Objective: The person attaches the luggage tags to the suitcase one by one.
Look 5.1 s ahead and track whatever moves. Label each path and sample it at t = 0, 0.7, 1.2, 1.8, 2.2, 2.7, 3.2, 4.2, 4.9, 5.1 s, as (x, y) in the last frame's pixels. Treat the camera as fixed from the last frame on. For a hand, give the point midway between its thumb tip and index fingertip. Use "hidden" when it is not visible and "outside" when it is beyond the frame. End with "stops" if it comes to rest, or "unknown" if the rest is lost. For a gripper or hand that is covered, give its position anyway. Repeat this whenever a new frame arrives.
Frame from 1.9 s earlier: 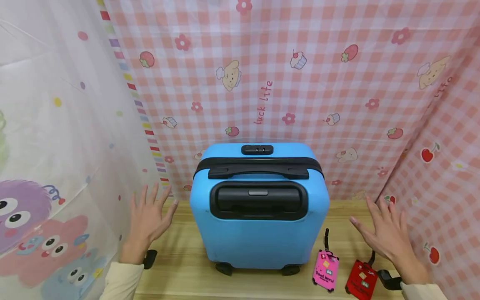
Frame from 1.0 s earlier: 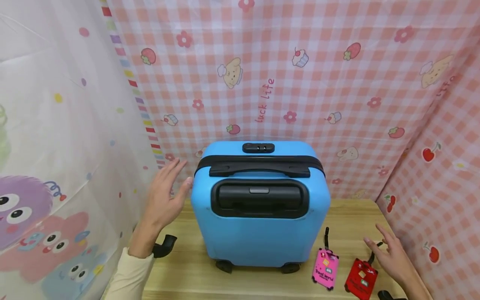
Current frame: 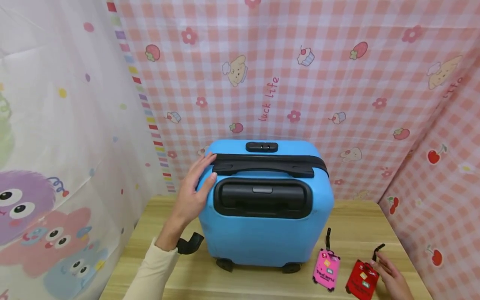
red luggage tag: (363, 280) (362, 279) (361, 280) (360, 279) (361, 278) (363, 271) (362, 248) (362, 226) (353, 217) (350, 220)
right hand: (366, 249) (356, 255) (355, 258) (361, 258) (362, 259) (363, 250) (362, 228) (366, 204) (360, 198) (356, 198)

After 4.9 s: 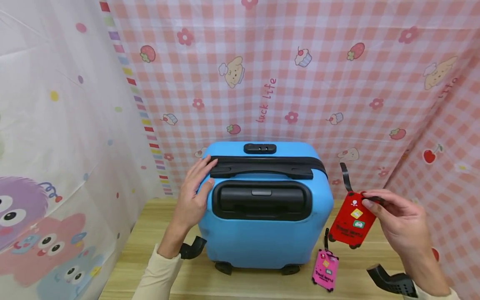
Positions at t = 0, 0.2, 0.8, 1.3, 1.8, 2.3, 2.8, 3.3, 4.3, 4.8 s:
red luggage tag: (353, 220) (351, 223) (335, 233) (320, 242) (301, 240) (289, 231) (277, 219) (270, 209) stops
right hand: (359, 199) (355, 200) (339, 208) (321, 215) (299, 210) (284, 200) (270, 189) (260, 181) stops

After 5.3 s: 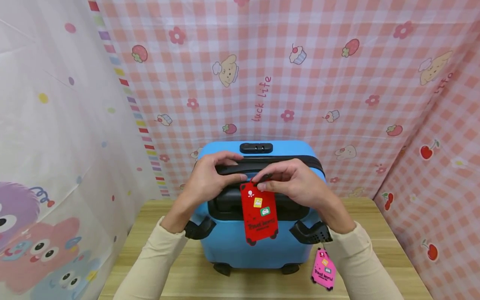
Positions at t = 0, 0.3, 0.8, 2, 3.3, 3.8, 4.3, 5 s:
red luggage tag: (259, 212) (258, 211) (253, 210) (244, 207) (239, 207) stops
left hand: (244, 166) (244, 165) (241, 160) (237, 155) (240, 160) (241, 161) (240, 162) (237, 160)
right hand: (254, 183) (254, 184) (250, 182) (242, 181) (244, 173) (245, 163) (241, 164) (241, 163)

